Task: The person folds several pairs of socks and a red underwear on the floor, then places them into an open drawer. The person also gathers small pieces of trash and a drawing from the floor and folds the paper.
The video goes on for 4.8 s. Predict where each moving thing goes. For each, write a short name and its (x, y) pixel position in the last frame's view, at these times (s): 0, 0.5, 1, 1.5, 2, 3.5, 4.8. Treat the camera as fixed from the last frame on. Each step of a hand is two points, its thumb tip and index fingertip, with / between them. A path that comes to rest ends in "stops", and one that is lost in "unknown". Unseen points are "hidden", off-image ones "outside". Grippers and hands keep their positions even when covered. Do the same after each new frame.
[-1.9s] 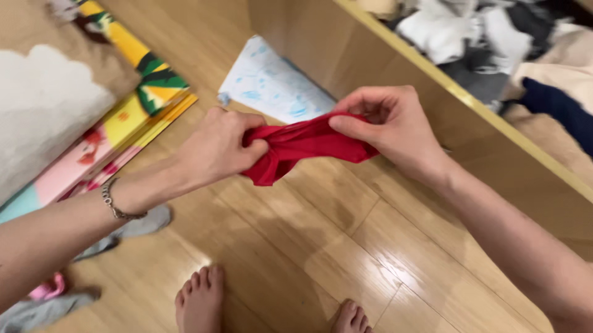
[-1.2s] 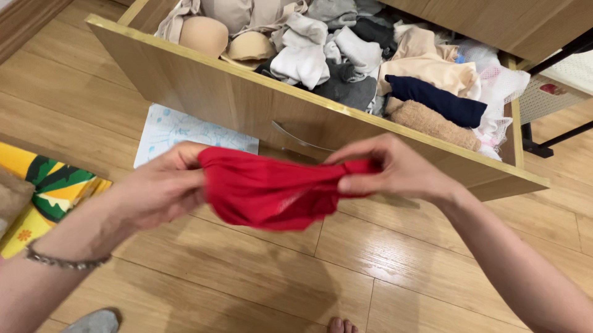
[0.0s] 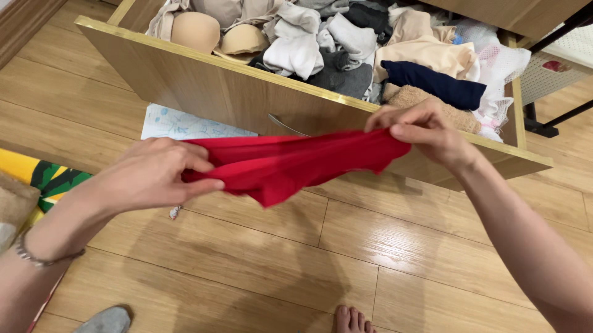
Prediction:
red underwear: (292, 163) (287, 146) (293, 171) (295, 169) (285, 173) (333, 166) (299, 202)
left hand: (216, 188)/(199, 183) (211, 135)/(197, 127) (224, 155)/(228, 158) (213, 148)/(211, 147) (208, 156)/(202, 159) (288, 174)/(305, 165) (293, 216)/(297, 212)
right hand: (388, 135)/(391, 150) (367, 133)/(378, 123) (372, 140)/(395, 157) (383, 147)/(408, 149) (378, 164)/(376, 159) (369, 176)/(360, 178) (316, 228)/(315, 212)

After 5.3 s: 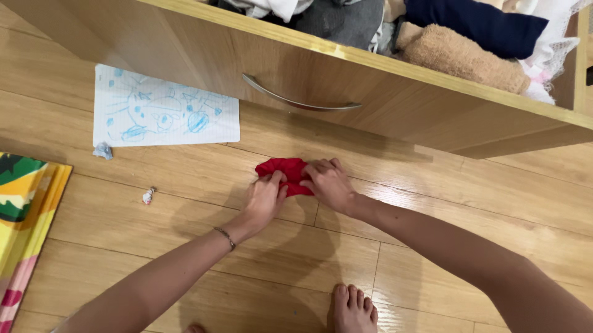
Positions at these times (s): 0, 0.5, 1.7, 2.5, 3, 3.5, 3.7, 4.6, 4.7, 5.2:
red underwear: (291, 174) (289, 172) outside hidden hidden hidden hidden outside stops
gray ankle sock: hidden hidden hidden outside outside outside (47, 309) (209, 228) (212, 216) (314, 171)
gray ankle sock: (81, 322) (81, 322) (81, 322) (81, 322) (81, 322) (94, 314) (41, 291) (296, 157) (305, 157) (335, 188)
left hand: (285, 187)/(282, 180) (280, 185)/(273, 177) (286, 139)/(287, 124) outside outside outside/(56, 326) (47, 313)/(63, 292) (249, 215)/(244, 182) (238, 205)/(241, 177) (306, 178)/(313, 156)
right hand: (302, 184)/(304, 173) (298, 178)/(292, 165) outside (108, 214)/(77, 211) (125, 249)/(109, 247) (151, 237)/(139, 230) (151, 266)/(118, 221) (283, 176)/(277, 162) (295, 186)/(291, 165) (338, 193)/(330, 170)

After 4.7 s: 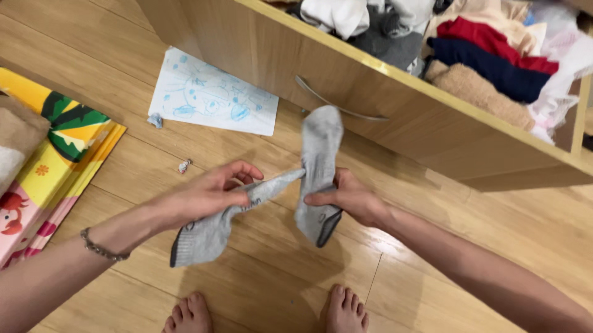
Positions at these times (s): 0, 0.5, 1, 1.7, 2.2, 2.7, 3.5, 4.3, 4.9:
gray ankle sock: (232, 208) (325, 189) (343, 190) (348, 192) (343, 193) (343, 195) (355, 212) (359, 207) (356, 204)
gray ankle sock: (320, 176) (340, 211) (351, 205) (364, 209) (364, 209) (364, 204) (357, 197) (360, 197) (353, 198)
left hand: (256, 203)/(262, 181) (317, 194)/(327, 176) (338, 194)/(333, 180) (341, 195)/(337, 184) (332, 190)/(322, 184) (332, 184)/(330, 176) (351, 198)/(350, 189) (351, 230)/(337, 222) (360, 209)/(342, 193)
right hand: (306, 199)/(305, 180) (342, 215)/(338, 193) (354, 203)/(359, 199) (360, 180)/(370, 193) (357, 194)/(366, 192) (361, 209)/(366, 205) (356, 204)/(355, 202) (359, 209)/(359, 176) (358, 205)/(371, 185)

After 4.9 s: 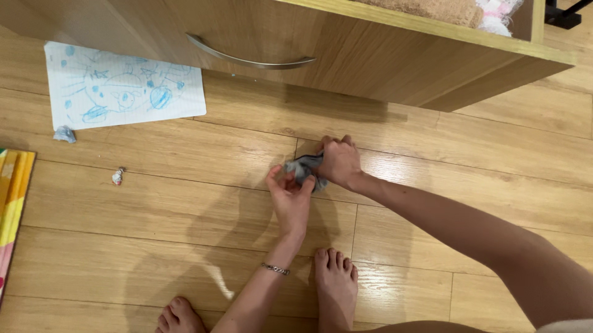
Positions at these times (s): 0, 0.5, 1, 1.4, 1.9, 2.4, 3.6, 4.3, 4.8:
gray ankle sock: (308, 173) (308, 170) (300, 168) (302, 168) (292, 160) (305, 153) outside outside outside
gray ankle sock: (303, 167) (300, 166) (291, 161) (294, 158) (276, 148) (296, 148) outside outside outside
left hand: (310, 178)/(289, 166) (287, 168)/(286, 161) (270, 155)/(272, 145) (286, 163)/(295, 143) (258, 152)/(264, 117) (297, 166)/(307, 126) outside outside outside
right hand: (313, 173)/(322, 147) (336, 145)/(322, 154) (323, 167)/(311, 165) (313, 172)/(302, 157) (306, 172)/(295, 145) (314, 177)/(299, 137) outside outside/(339, 7) (323, 3)/outside

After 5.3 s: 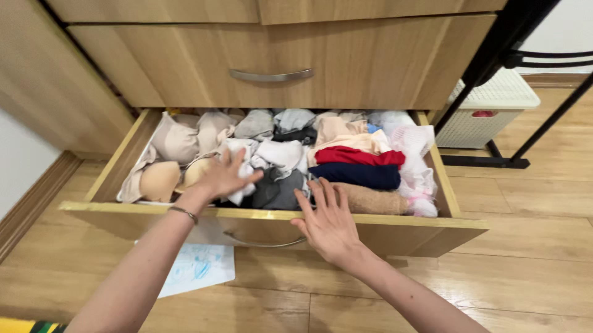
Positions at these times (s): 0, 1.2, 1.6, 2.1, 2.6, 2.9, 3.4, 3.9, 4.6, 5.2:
wooden drawer with metal handle: (266, 233) (264, 231) (269, 188) (278, 136) (296, 126) stops
left hand: (261, 176)/(242, 146) (256, 244)/(211, 223) (260, 201)/(222, 178) (260, 152)/(239, 121) (211, 205)/(216, 172) outside outside outside outside outside
right hand: (294, 221)/(300, 191) (326, 264)/(332, 230) (327, 218)/(326, 185) (322, 157)/(326, 128) (318, 156)/(327, 121) (267, 217)/(260, 186) (196, 324)/(166, 297) (245, 293)/(221, 263) (223, 314)/(195, 287) (247, 256)/(246, 245)

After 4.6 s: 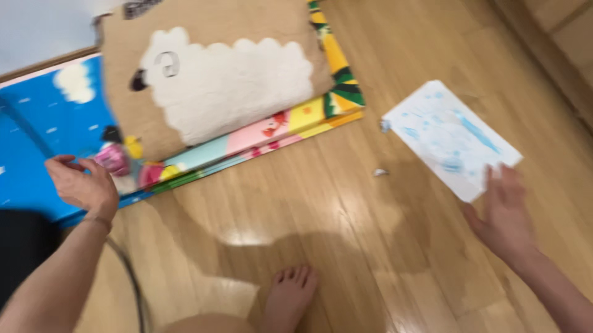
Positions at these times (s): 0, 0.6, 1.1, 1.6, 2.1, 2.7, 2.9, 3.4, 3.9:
paper with blue drawing: (451, 139) (451, 139) (436, 129) (477, 127) outside outside (589, 288) (563, 287) (563, 287)
crumpled blue paper scrap: (385, 125) (385, 125) (385, 114) (400, 202) (397, 211) (397, 211) (397, 211) (400, 208) (446, 237)
small crumpled white wrapper: (381, 172) (381, 172) (381, 172) (381, 172) (381, 172) (381, 172) (395, 181) (428, 203) (427, 208)
left hand: (307, 287)/(310, 271) (334, 167)/(321, 142) (387, 124)/(387, 113) (404, 171)/(415, 159) (427, 141)/(444, 138) (519, 214)/(535, 208) (466, 224)/(476, 225) (413, 196)/(407, 172) (348, 214)/(327, 198)
right hand: (466, 206)/(491, 168) (507, 197)/(514, 189) (464, 161)/(508, 138) (516, 157)/(518, 159) outside outside outside outside (585, 316)/outside

